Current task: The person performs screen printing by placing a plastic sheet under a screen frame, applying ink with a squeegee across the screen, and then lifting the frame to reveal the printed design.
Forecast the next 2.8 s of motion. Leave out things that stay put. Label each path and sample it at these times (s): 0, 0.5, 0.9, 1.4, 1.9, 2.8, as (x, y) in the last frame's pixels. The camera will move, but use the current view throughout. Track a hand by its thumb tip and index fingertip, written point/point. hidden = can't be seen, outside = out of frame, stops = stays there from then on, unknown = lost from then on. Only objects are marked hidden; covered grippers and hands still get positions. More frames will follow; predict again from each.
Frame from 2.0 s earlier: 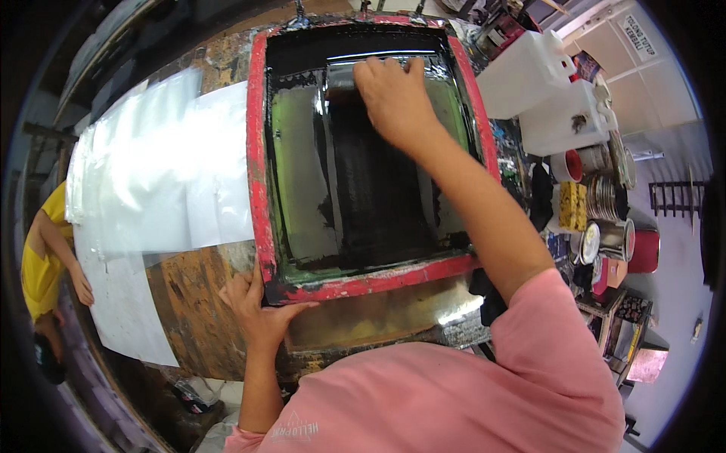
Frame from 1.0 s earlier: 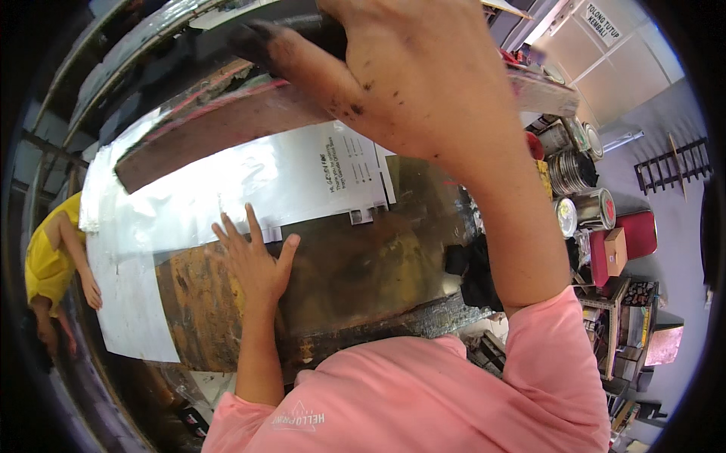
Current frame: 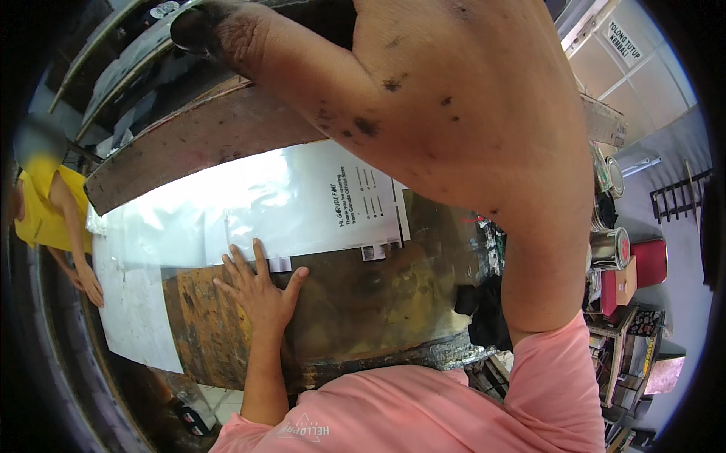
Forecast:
red wooden screen frame: (261, 113) (279, 88) (288, 102) (270, 96) (243, 82) (360, 198)
ink-stained squeegee: (306, 20) (304, 26) (328, 38) hidden hidden (372, 235)
clear plastic sheet: (306, 198) (238, 212) (139, 259) (127, 307) (127, 307) hidden
clear plastic sheet: hidden hidden hidden (290, 194) (301, 192) (84, 316)
left hand: (302, 272)/(254, 240) (209, 245)/(177, 232) (132, 273)/(110, 266) (390, 271)/(356, 210) (399, 276)/(374, 217) (310, 309)/(265, 269)
right hand: (256, 73)/(353, 33) (241, 47)/(352, 19) (297, 59)/(365, 22) (274, 62)/(375, 42) (298, 73)/(350, 24) (390, 245)/(375, 219)

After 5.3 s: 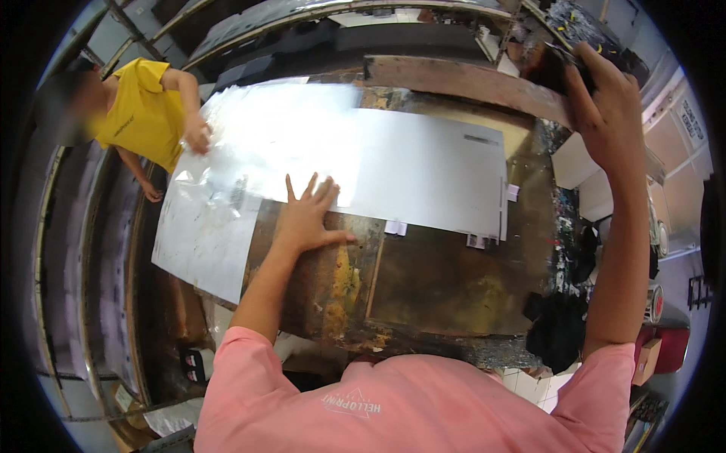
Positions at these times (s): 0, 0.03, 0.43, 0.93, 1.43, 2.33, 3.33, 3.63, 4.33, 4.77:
red wooden screen frame: (482, 82) (488, 78) (520, 107) (517, 106) (477, 186) (477, 186) (464, 102) (480, 110) (475, 97) (421, 74)
ink-stained squeegee: (556, 68) (557, 65) (546, 82) (554, 82) (495, 127) (478, 235) (540, 71) (543, 88) (539, 74) (523, 133)
clear plastic sheet: (289, 147) (307, 148) (432, 176) (370, 160) (370, 160) (370, 160) (321, 184) (256, 165) (313, 164) hidden
clear plastic sheet: hidden hidden hidden hidden hidden hidden hidden hidden (408, 171) (429, 184)
left hand: (357, 238)/(337, 184) (367, 241)/(347, 185) (487, 273)/(476, 213) (482, 256)/(470, 203) (404, 287)/(378, 236) (402, 279)/(375, 233) (265, 197)/(241, 185) (264, 194)/(249, 175) (444, 263)/(430, 204) (489, 284)/(478, 225)
right hand: (565, 67)/(573, 53) (567, 62)/(572, 49) (554, 59)/(575, 86) (551, 74)/(569, 82) (501, 141)/(499, 118) (483, 242)/(486, 228) (552, 73)/(563, 65) (553, 88)/(561, 72) (536, 64)/(554, 79) (546, 80)/(566, 101)

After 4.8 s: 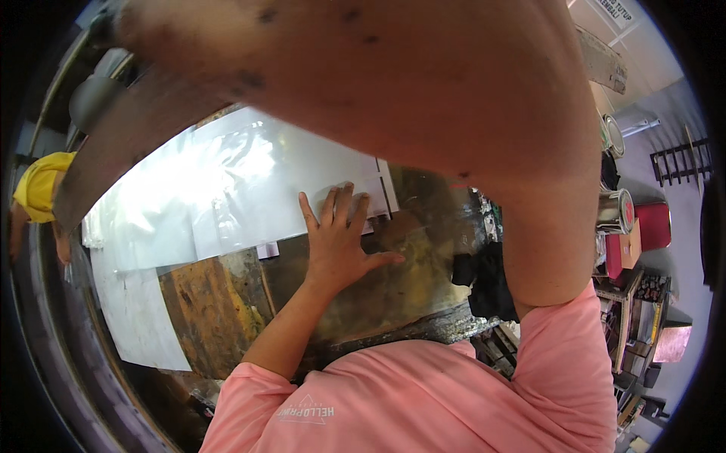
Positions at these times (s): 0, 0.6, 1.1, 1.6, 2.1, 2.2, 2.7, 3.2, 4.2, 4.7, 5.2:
red wooden screen frame: (159, 108) (330, 137) (324, 130) (247, 92) (307, 125) (298, 111) (293, 89) (286, 90) (277, 95) (326, 131) (343, 155)
ink-stained squeegee: (296, 106) (335, 179) (334, 180) (325, 158) (315, 133) (283, 84) (261, 44) (306, 55) (293, 98) (359, 196) (364, 230)
clear plastic sheet: (284, 181) (173, 224) (229, 197) (281, 175) (256, 246) (256, 246) (276, 185) (282, 182) (215, 179) stops
left hand: (400, 261)/(362, 199) (257, 280)/(203, 222) (253, 277)/(195, 242) (370, 261)/(336, 208) (294, 249)/(243, 204) (342, 260)/(296, 212) (364, 259)/(327, 215) (377, 258)/(338, 206) unknown
right hand: (178, 34)/(327, 8) (356, 198)/(349, 159) (335, 203)/(359, 139) (208, 41)/outside (287, 134)/(334, 64) (258, 100)/(324, 37) (218, 41)/(334, 8) (267, 62)/(332, 13) (269, 109)/(325, 57) (343, 218)/(357, 172) (383, 236)/(371, 218)

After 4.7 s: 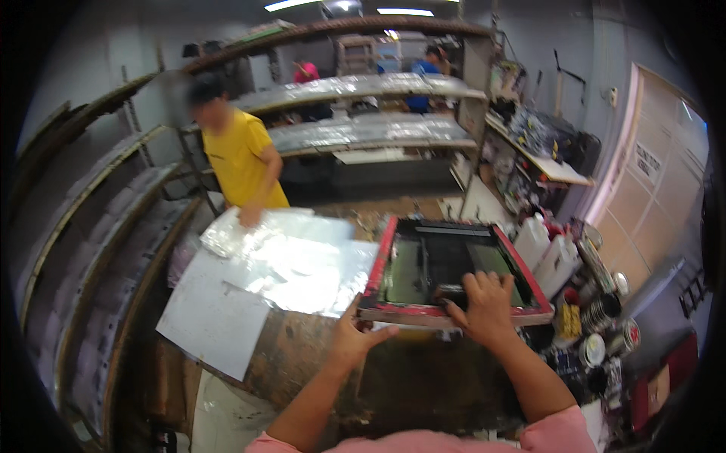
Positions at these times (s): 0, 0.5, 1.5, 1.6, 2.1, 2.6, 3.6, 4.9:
red wooden screen frame: (448, 270) (447, 291) (447, 268) (452, 255) (436, 210) (432, 228) (453, 224) (439, 299)
ink-stained squeegee: (463, 294) (445, 338) (465, 314) (476, 284) (482, 188) (475, 207) (473, 205) (443, 265)
clear plastic sheet: (354, 277) (354, 277) (354, 277) (354, 277) (413, 279) (304, 276) (391, 221) hidden
clear plastic sheet: hidden hidden hidden hidden hidden hidden (400, 295) (359, 280)
left hand: (394, 330)/(363, 293) (386, 370)/(363, 342) (395, 334)/(365, 304) (399, 310)/(363, 278) (395, 295)/(372, 273) (250, 291)/(236, 280) (457, 364)/(441, 328) (386, 379)/(362, 343)
right hand: (452, 305)/(466, 282) (455, 346)/(453, 329) (464, 326)/(471, 303) (473, 294)/(484, 273) (484, 186)/(499, 177) (475, 206)/(487, 190) (456, 197)/(483, 206) (452, 271)/(448, 265)

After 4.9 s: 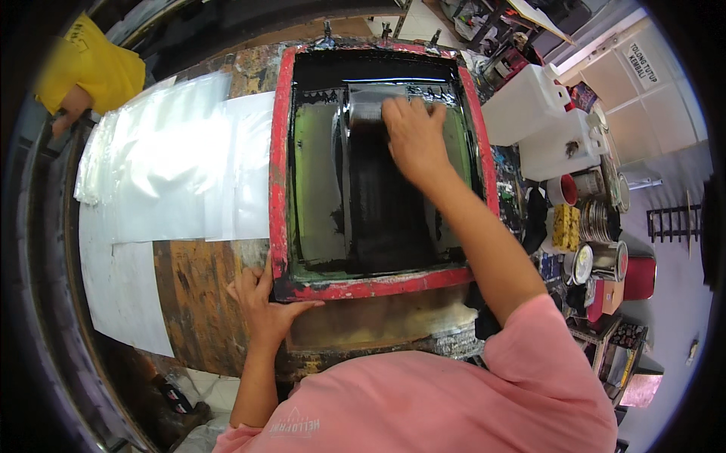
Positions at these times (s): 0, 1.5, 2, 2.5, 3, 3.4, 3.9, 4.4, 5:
red wooden screen frame: (378, 170) (321, 92) (363, 74) (365, 81) (278, 72) (366, 100) (383, 163) (383, 163) (409, 121)
ink-stained squeegee: (380, 113) (459, 27) (460, 38) (461, 22) (459, 55) (457, 77) (391, 239) (384, 85) (458, 183)
clear plastic sheet: (244, 164) (191, 213) (122, 201) (122, 201) (122, 201) (122, 201) hidden hidden hidden
clear plastic sheet: hidden hidden (184, 163) (286, 164) (321, 173) (244, 163) stops
left hand: (320, 306)/(273, 262) (139, 238)/(116, 230) (208, 213)/(200, 211) (359, 262)/(322, 199) (423, 273)/(399, 209) (278, 222)/(245, 173) (321, 293)/(275, 250) (319, 309)/(271, 263) (294, 243)/(239, 204)
right hand: (395, 123)/(388, 113) (519, 40)/outside (458, 47)/(491, 8) (453, 13)/(503, 16) outside/(517, 39) (419, 106)/(477, 65) (411, 249)/(403, 233) (395, 84)/(387, 71) (433, 203)/(480, 164)

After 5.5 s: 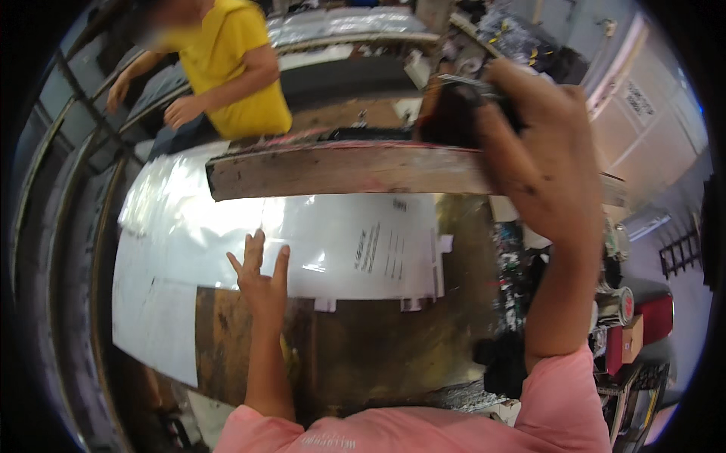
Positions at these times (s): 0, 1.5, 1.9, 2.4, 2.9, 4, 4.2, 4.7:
red wooden screen frame: (391, 159) (412, 198) (436, 214) (406, 245) (406, 245) (365, 162) (367, 175) (384, 189)
ink-stained squeegee: (465, 111) hidden (464, 163) (416, 187) (407, 221) (460, 117) (465, 126) (459, 157)
clear plastic sheet: (335, 243) (343, 179) hidden hidden hidden hidden hidden hidden
clear plastic sheet: hidden (360, 244) (291, 233) (291, 233) (291, 233) (347, 236) (282, 239) (224, 192)
left hand: (286, 251)/(261, 234) (418, 338)/(400, 286) (399, 303)/(369, 259) (348, 353)/(308, 306) (345, 358)/(309, 319) (316, 258)/(280, 234) (245, 252)/(216, 236) (265, 261)/(260, 258)
right hand: (476, 109)/(498, 94) (454, 152)/(501, 161) (450, 167)/(491, 153) (426, 202)/(423, 177) (420, 229)/(413, 217) (482, 122)/(497, 101) (476, 121)/(493, 94) (462, 154)/(483, 126)

